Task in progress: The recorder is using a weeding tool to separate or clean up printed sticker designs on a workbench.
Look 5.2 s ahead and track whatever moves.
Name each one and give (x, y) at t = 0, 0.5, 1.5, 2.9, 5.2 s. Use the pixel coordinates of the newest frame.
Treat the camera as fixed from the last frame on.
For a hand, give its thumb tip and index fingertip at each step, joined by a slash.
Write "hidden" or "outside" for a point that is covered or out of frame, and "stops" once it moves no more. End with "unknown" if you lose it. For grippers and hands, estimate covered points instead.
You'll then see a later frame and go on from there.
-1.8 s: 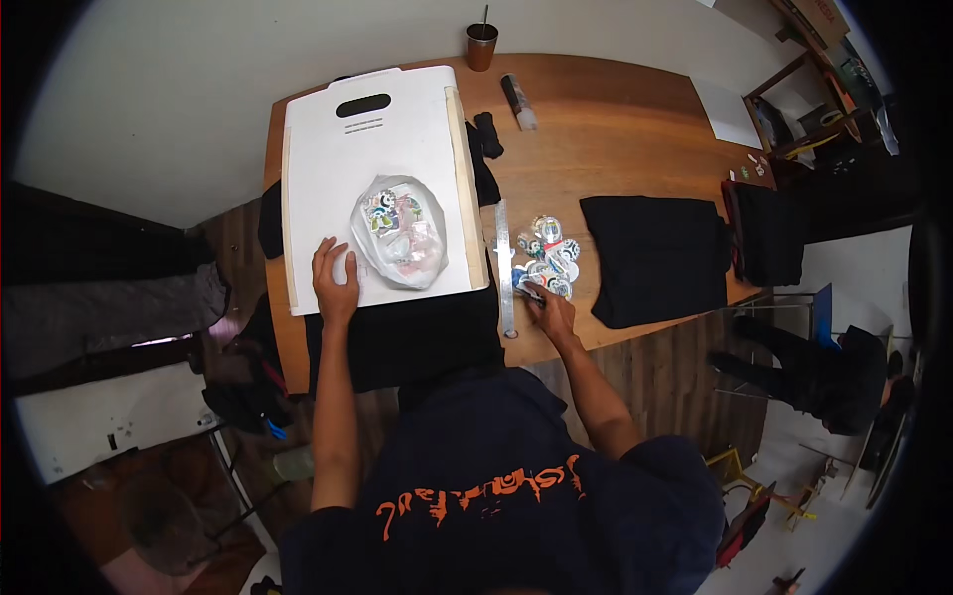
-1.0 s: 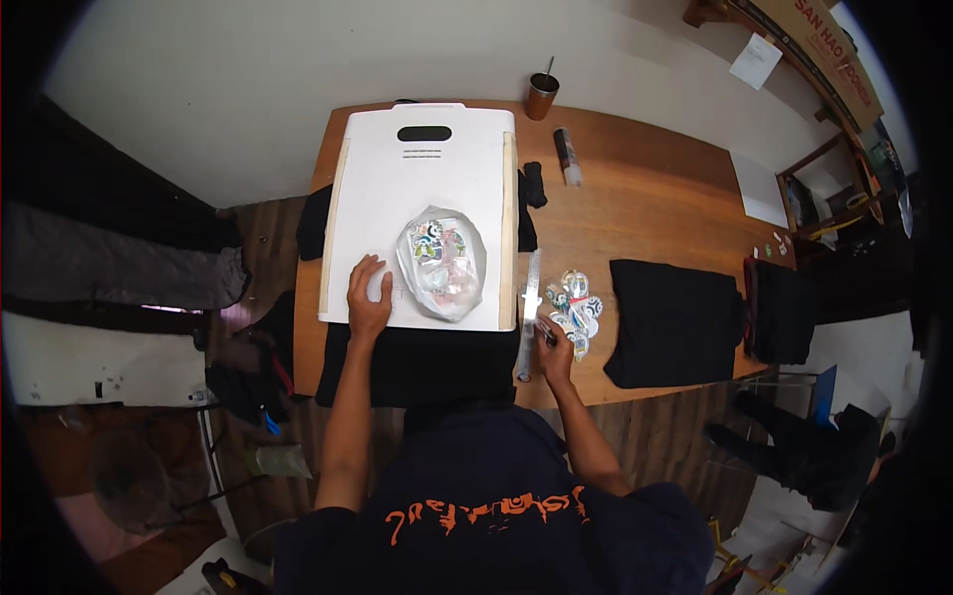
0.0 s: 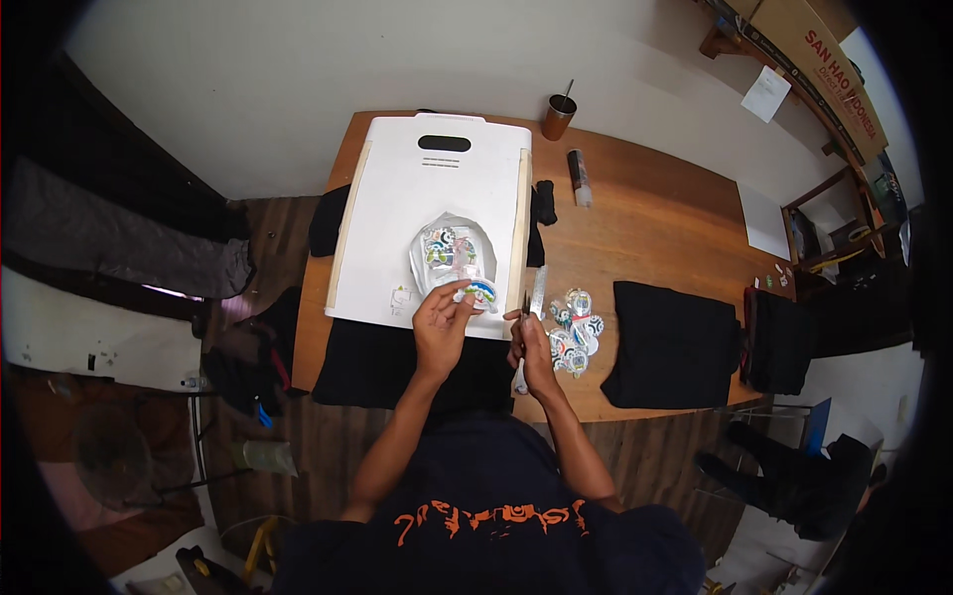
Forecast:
small black scissors: (526, 312) (501, 318) (496, 279) (500, 313) hidden
right hand: (519, 315)/(504, 312) (497, 323)/(478, 326) (465, 289)/(465, 282) (504, 316)/(480, 328) unknown

